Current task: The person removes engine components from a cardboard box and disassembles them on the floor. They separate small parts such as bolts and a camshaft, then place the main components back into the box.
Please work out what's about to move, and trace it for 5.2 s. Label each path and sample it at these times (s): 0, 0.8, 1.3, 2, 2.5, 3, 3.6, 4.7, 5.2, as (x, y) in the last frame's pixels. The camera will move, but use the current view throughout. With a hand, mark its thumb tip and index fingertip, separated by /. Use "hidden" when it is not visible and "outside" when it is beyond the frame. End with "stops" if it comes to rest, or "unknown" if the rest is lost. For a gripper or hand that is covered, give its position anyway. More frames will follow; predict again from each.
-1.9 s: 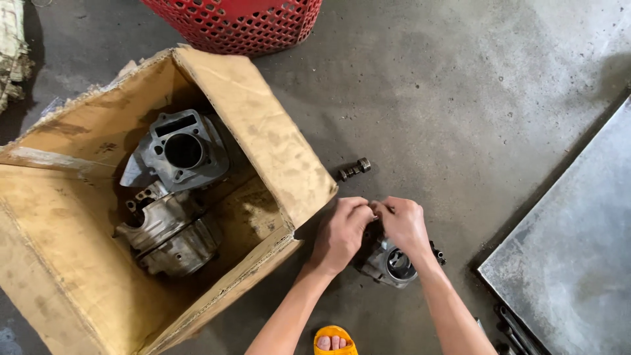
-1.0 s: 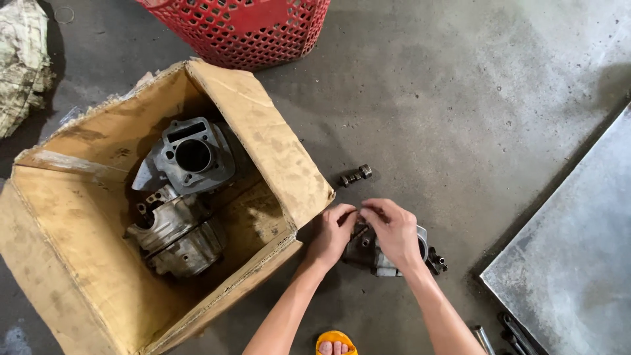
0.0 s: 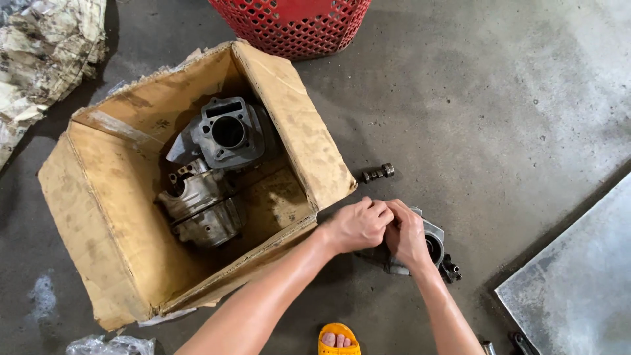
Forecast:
cardboard box: (195, 182) (195, 182) (195, 182) (223, 183) (228, 191) (224, 191) (225, 188) (200, 191) (187, 204)
grimy cylinder head assembly: (404, 243) (403, 241) (400, 241) (393, 254) stops
gray finned cylinder and head assembly: (229, 134) (229, 134) (229, 134) (229, 134) (229, 134) (233, 142) (224, 150) (289, 251) (416, 299)
steel piston pin: hidden hidden hidden hidden hidden hidden hidden (291, 201) (449, 273)
dark metal rocker arms: hidden hidden hidden hidden hidden hidden hidden (268, 191) (422, 254)
left hand: (377, 222)/(375, 219) (370, 222)/(365, 218) (375, 244)/(373, 230) (213, 314)/(200, 297) (221, 305)/(213, 293) (221, 303)/(213, 292) (228, 304)/(219, 293) (223, 300)/(210, 291) (202, 308)/(196, 290)
right hand: (383, 217)/(372, 211) (371, 241)/(374, 220) (422, 225)/(427, 209) (345, 206)/(340, 187) (234, 167)/(206, 99) (243, 120)/(220, 101) (232, 129)/(209, 107) (337, 345)/(309, 302) outside

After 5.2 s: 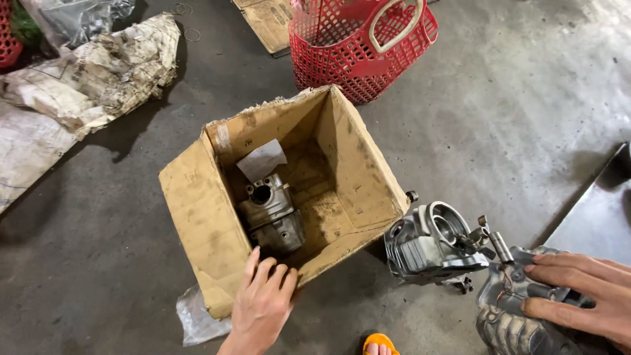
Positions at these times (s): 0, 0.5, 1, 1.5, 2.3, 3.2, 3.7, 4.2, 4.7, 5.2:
cardboard box: (286, 197) (260, 197) (250, 188) (178, 139) stops
gray finned cylinder and head assembly: (473, 274) (474, 288) (418, 282) (356, 245) (306, 257) (301, 252) (304, 258) (317, 239) (319, 236) (319, 230)
steel piston pin: (501, 248) (482, 259) (408, 243) (368, 243) (314, 242) hidden hidden (325, 249) (327, 243) hidden
dark metal rocker arms: (477, 237) (466, 256) hidden hidden hidden hidden hidden (341, 239) (340, 232) hidden
left hand: (297, 289)/(296, 270) (148, 239)/(165, 231) (298, 277)/(281, 260) (216, 235)/(192, 231) (237, 246)/(226, 228) (278, 297)/(265, 273) (301, 304)/(273, 264) (284, 255)/(294, 224) (285, 264)/(288, 234) (304, 238)/(300, 232)
right hand: (551, 334)/(522, 309) (534, 332)/(503, 310) (464, 287)/(420, 281) (372, 238)/(356, 250) (330, 279)/(310, 272) (322, 293)/(317, 278) (321, 272)/(320, 223) (319, 261)/(343, 237) (329, 249)/(343, 223) (336, 238)/(328, 215)

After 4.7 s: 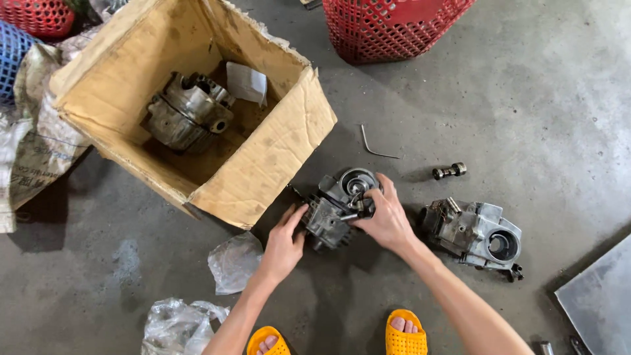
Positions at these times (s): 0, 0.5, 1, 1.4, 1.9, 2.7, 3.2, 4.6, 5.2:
gray finned cylinder and head assembly: (340, 208) (340, 202) (342, 203) (343, 206) (340, 211) (342, 214) (339, 214) (330, 216) (333, 215)
steel piston pin: (349, 217) hidden hidden hidden (336, 230) (335, 231) (335, 232) hidden hidden
left hand: (304, 234)/(307, 204) (324, 210)/(321, 203) (314, 202)/(314, 201) (318, 220)/(311, 218) (307, 230)/(310, 231) (310, 223)/(311, 223) (309, 214)/(313, 214) (312, 219)/(314, 216) (311, 220)/(313, 209)
right hand: (350, 222)/(367, 196) (356, 211)/(348, 186) (356, 211)/(344, 205) (355, 219)/(344, 212) (344, 232)/(339, 225) (321, 217)/(320, 213) (317, 215)/(314, 210) (320, 227)/(319, 224) (319, 218)/(321, 218)

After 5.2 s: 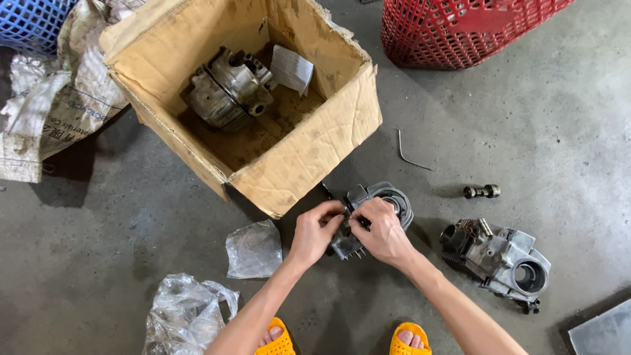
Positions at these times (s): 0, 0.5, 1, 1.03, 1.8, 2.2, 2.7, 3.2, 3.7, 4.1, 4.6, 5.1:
gray finned cylinder and head assembly: (367, 219) (373, 216) (370, 217) (370, 217) (367, 216) (407, 181) (408, 185) (406, 184) (402, 186) (399, 181) (402, 184) (394, 183)
dark metal rocker arms: hidden hidden (366, 226) (366, 227) (377, 240) (421, 198) (419, 202) (415, 201) (411, 200) hidden hidden hidden
left hand: (343, 220)/(345, 209) (353, 221)/(357, 221) (340, 218)/(347, 211) (339, 218)/(346, 212) (341, 231)/(330, 216) (374, 190)/(349, 174) (381, 188)/(376, 191) (376, 192)/(377, 189) (379, 193)/(381, 191) (397, 202)/(402, 203) (380, 191)/(382, 183) (381, 197)/(385, 194)
right hand: (352, 220)/(355, 221) (353, 211)/(355, 209) (357, 230)/(357, 216) (353, 234)/(353, 219) (404, 205)/(405, 203) (445, 172)/(445, 167) (443, 171)/(446, 158) (384, 218)/(388, 203) (394, 226)/(393, 219) (373, 178)/(371, 169) (389, 209)/(390, 191) (373, 175)/(371, 169)

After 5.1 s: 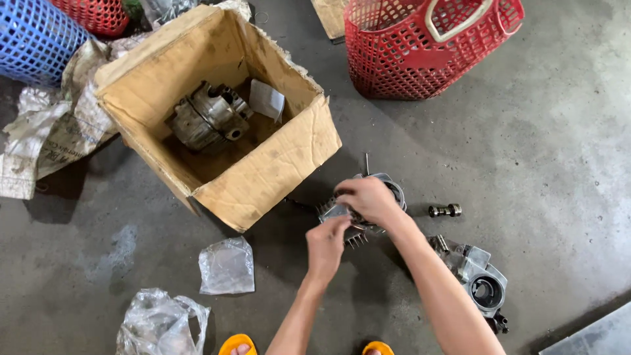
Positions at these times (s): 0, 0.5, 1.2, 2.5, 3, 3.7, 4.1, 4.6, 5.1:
gray finned cylinder and head assembly: (361, 210) (369, 209) (367, 207) (368, 204) (371, 205) (371, 205) (380, 206) (375, 217) (379, 219)
steel piston pin: hidden hidden hidden hidden hidden hidden (384, 236) (387, 252) (407, 266)
dark metal rocker arms: hidden hidden hidden hidden (389, 219) (390, 221) (381, 221) (384, 236) (389, 235)
left hand: (348, 223)/(352, 220) (349, 215)/(352, 214) (348, 213)/(348, 209) (379, 228)/(382, 225) (379, 226)/(387, 215) (373, 221)/(376, 213) (365, 217)/(360, 207) (367, 240)/(357, 208) (377, 244)/(361, 207)
right hand: (341, 202)/(339, 196) (367, 211)/(369, 212) (350, 230)/(349, 221) (386, 227)/(380, 213) (395, 223)/(395, 220) (389, 233)/(387, 229) (388, 233)/(384, 245) (396, 261)/(383, 267) (413, 272)/(398, 277)

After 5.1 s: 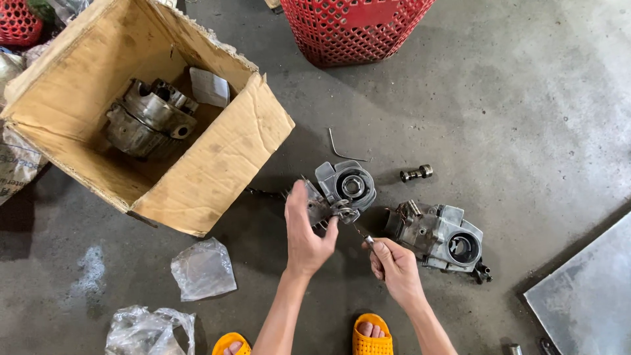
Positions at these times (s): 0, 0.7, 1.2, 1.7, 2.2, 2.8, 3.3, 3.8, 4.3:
steel piston pin: (371, 240) (353, 270) (336, 251) (336, 251) (336, 251) (336, 251) (336, 251) (335, 249) (400, 174)
dark metal rocker arms: (345, 212) (347, 210) (339, 211) (331, 212) (399, 254) (325, 277) stops
left hand: (336, 223)/(310, 188) (339, 215)/(342, 215) (329, 210)/(332, 210) (317, 201)/(317, 197) (311, 195)/(312, 196) (309, 196)/(310, 195) (313, 198)/(312, 194) (310, 194)/(312, 189) (314, 198)/(315, 193)
right hand: (378, 244)/(364, 251) (361, 280)/(358, 271) (351, 214)/(333, 196) (340, 217)/(331, 206) (378, 263)/(369, 247) (341, 274)/(338, 257) (337, 202)/(336, 185) (336, 255)/(335, 250) (403, 176)/(402, 168)

